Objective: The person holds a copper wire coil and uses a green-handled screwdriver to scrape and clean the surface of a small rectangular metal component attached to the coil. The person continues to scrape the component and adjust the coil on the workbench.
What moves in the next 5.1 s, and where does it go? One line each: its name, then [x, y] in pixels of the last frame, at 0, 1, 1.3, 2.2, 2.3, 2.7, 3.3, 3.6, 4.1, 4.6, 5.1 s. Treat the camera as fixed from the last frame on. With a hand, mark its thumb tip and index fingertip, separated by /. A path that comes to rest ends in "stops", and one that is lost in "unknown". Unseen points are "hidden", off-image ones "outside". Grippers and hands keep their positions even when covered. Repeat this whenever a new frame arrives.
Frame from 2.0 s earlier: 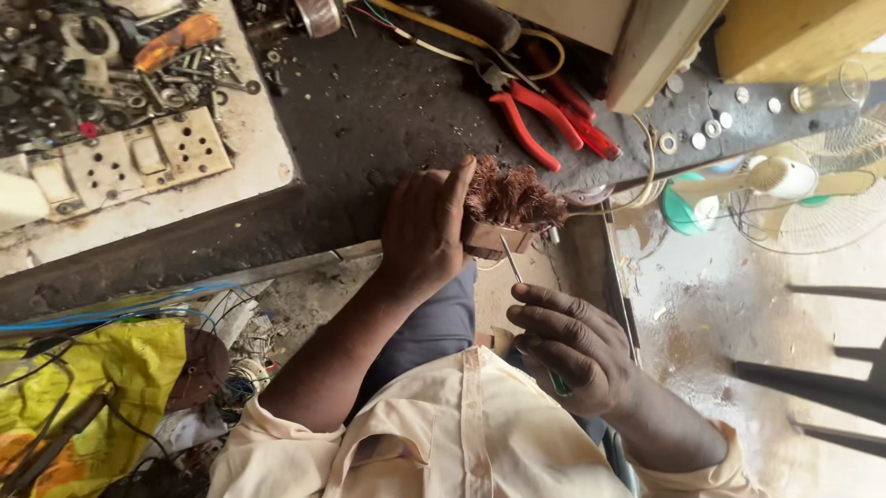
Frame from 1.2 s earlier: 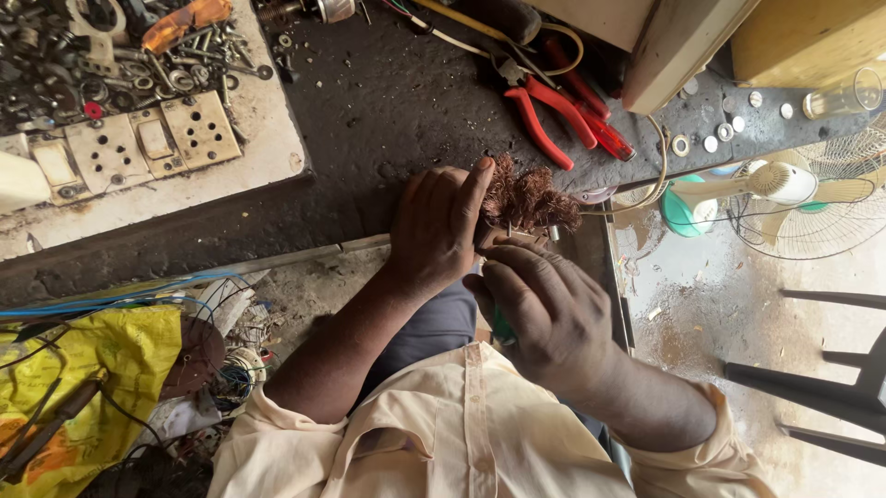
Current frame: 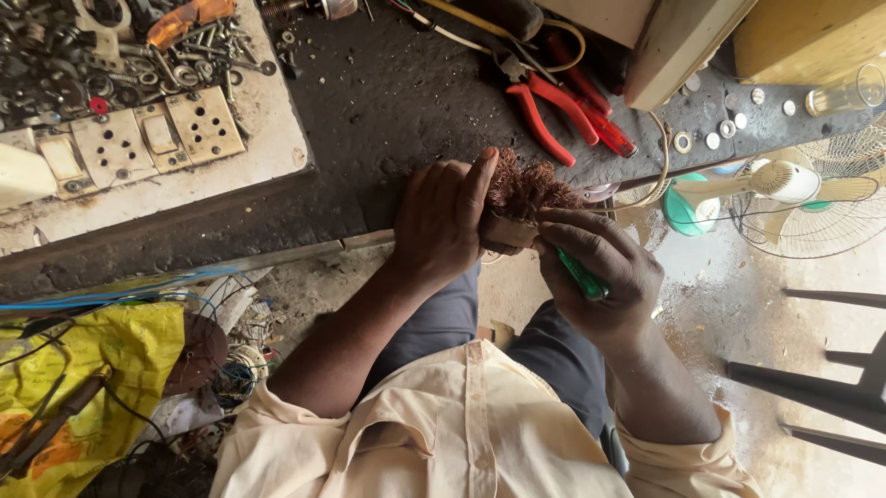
left hand: [479, 193]/[484, 151] [476, 192]/[482, 145] [476, 190]/[484, 144] [471, 197]/[480, 154] [469, 194]/[481, 152] [479, 197]/[480, 152] [472, 188]/[484, 146] [479, 190]/[493, 144] [472, 173]/[488, 128] [454, 175]/[469, 160] [433, 160]/[419, 126]
right hand: [540, 244]/[544, 226] [551, 214]/[559, 205] [561, 205]/[573, 198] [549, 279]/[567, 272] [543, 272]/[561, 262] [507, 256]/[525, 239] [635, 248]/[650, 240] [603, 306]/[616, 297] [560, 315]/[583, 304] [538, 310]/[556, 300] [522, 308]/[541, 298]

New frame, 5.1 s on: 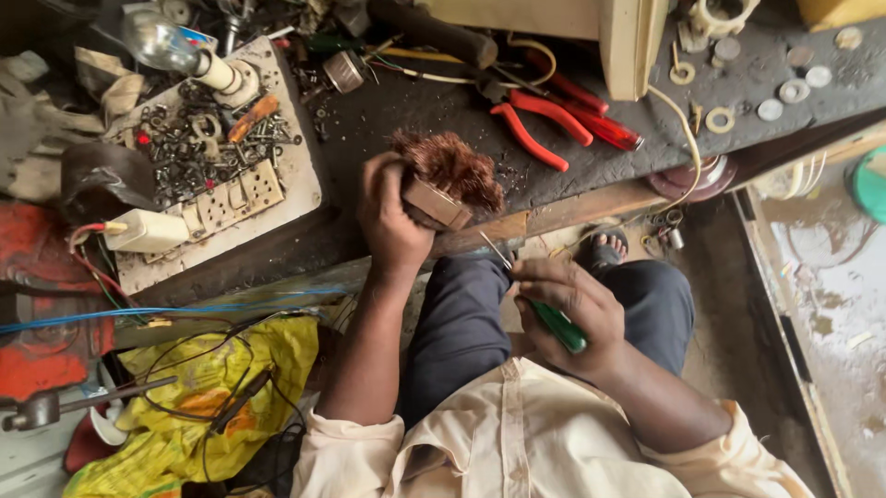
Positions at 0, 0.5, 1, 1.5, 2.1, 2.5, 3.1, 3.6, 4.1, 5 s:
left hand: [434, 184]/[407, 162] [444, 192]/[413, 167] [437, 198]/[420, 168] [461, 201]/[425, 166] [433, 230]/[417, 172] [473, 197]/[420, 152] [479, 206]/[426, 159] [487, 223]/[431, 165] [450, 203]/[414, 166] [443, 192]/[422, 167]
right hand: [521, 301]/[527, 288] [508, 273]/[507, 258] [513, 276]/[500, 251] [486, 261]/[477, 236] [486, 251]/[483, 237] [487, 258]/[482, 235] [503, 250]/[497, 222] [521, 261]/[521, 243] [595, 332]/[590, 318] [485, 281]/[475, 267]

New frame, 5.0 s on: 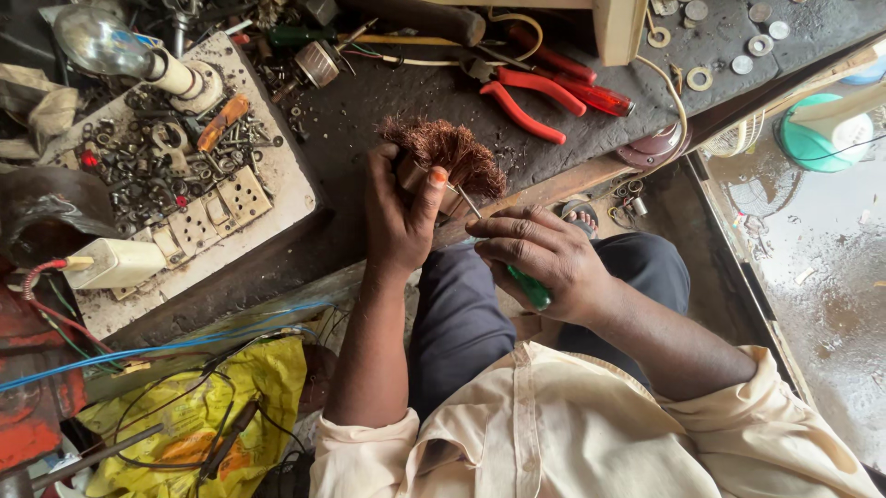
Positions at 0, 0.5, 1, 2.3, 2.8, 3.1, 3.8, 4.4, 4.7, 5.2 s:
left hand: [437, 175]/[409, 153] [439, 177]/[410, 149] [451, 177]/[415, 148] [437, 177]/[408, 152] [442, 179]/[411, 152] [444, 176]/[410, 150] [451, 177]/[412, 147] [453, 178]/[415, 148] stops
right hand: [491, 262]/[482, 247] [482, 245]/[470, 227] [480, 234]/[459, 209] [493, 260]/[478, 243] [486, 248]/[471, 228] [466, 238]/[454, 213] [483, 213]/[476, 202] [491, 209]/[489, 199] [494, 207]/[492, 197] [502, 199]/[506, 185]

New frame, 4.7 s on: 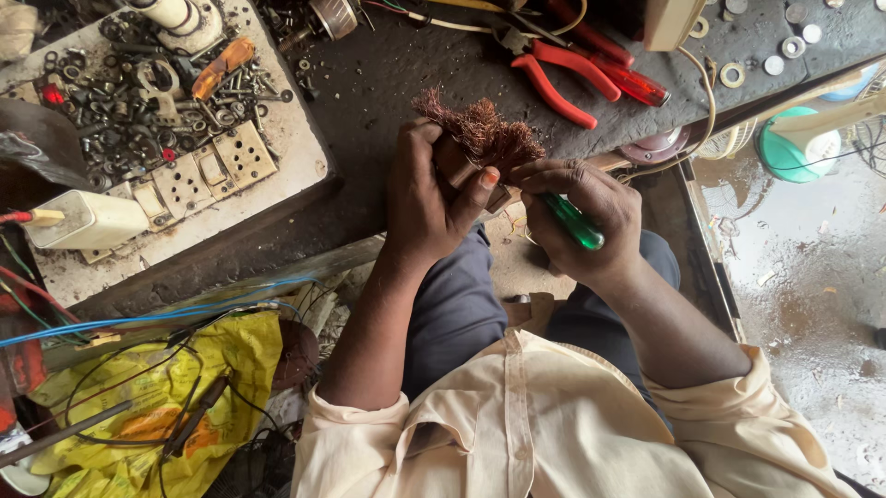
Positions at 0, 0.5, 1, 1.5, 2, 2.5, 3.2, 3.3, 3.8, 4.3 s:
left hand: [492, 172]/[446, 131] [492, 167]/[450, 133] [497, 179]/[453, 138] [462, 159]/[440, 132] [441, 140]/[430, 131] [447, 144]/[432, 133] [459, 174]/[436, 144] [460, 171]/[434, 145] [466, 174]/[436, 144] [464, 189]/[433, 144]
right hand: [526, 199]/[528, 187] [536, 190]/[546, 176] [526, 191]/[523, 177] [558, 287]/[565, 278] [512, 309]/[521, 296] [540, 296]/[552, 284] [550, 276]/[559, 266] [553, 275]/[565, 264] [541, 259]/[552, 247] [511, 244]/[514, 219]

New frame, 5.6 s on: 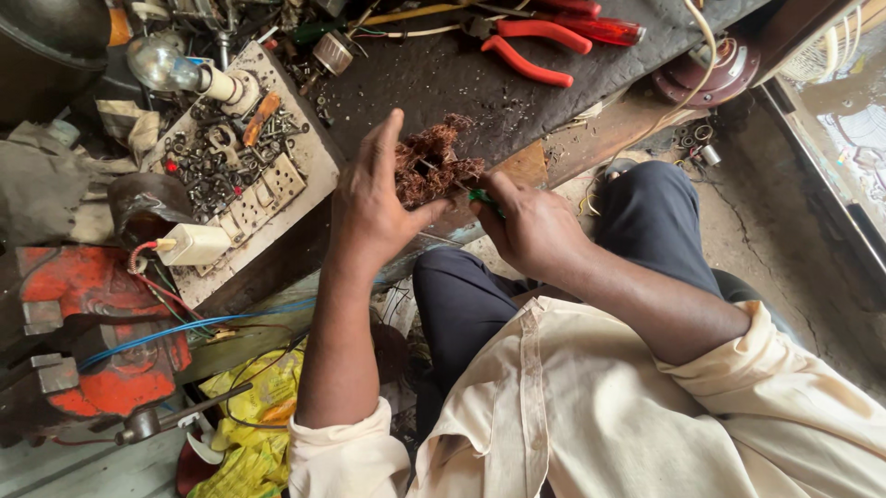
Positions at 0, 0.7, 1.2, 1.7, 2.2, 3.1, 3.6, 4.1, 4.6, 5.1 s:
right hand: [478, 209]/[486, 189] [482, 207]/[483, 189] [478, 194]/[483, 194] [498, 181]/[499, 197] [551, 196]/[545, 196] [497, 209]/[504, 196] [502, 212]/[504, 191] [502, 212]/[496, 186] [479, 192]/[480, 168] [481, 188]/[484, 166]

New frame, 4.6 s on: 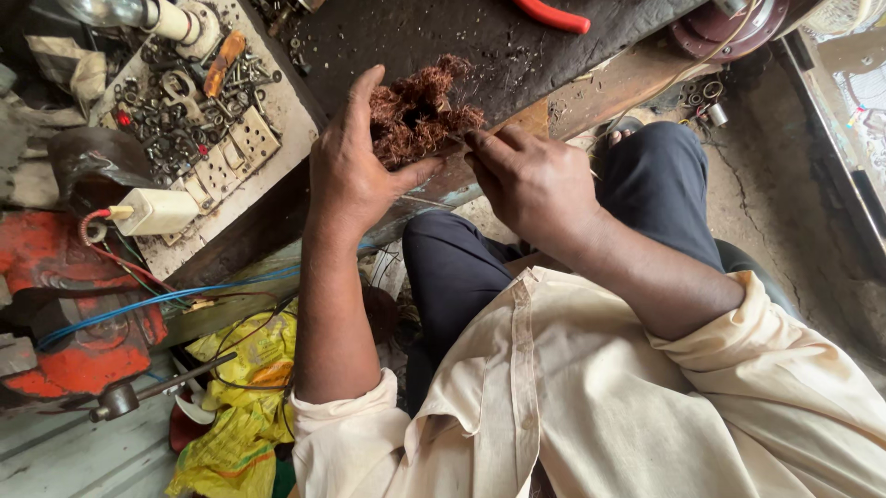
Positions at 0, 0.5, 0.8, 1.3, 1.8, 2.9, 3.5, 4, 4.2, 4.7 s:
left hand: [438, 163]/[374, 65] [443, 163]/[380, 63] [446, 163]/[382, 64] [460, 173]/[414, 78] [444, 142]/[431, 120] [429, 140]/[419, 134] [424, 148]/[418, 130] [427, 144]/[420, 131] [428, 142]/[421, 130] [434, 142]/[428, 126]
right hand: [471, 161]/[472, 133] [473, 156]/[477, 130] [470, 152]/[484, 142] [467, 155]/[481, 140] [469, 157]/[481, 140] [567, 74]/[565, 82] [510, 198]/[513, 179] [495, 185]/[499, 167] [487, 179]/[494, 156] [486, 143]/[492, 128]

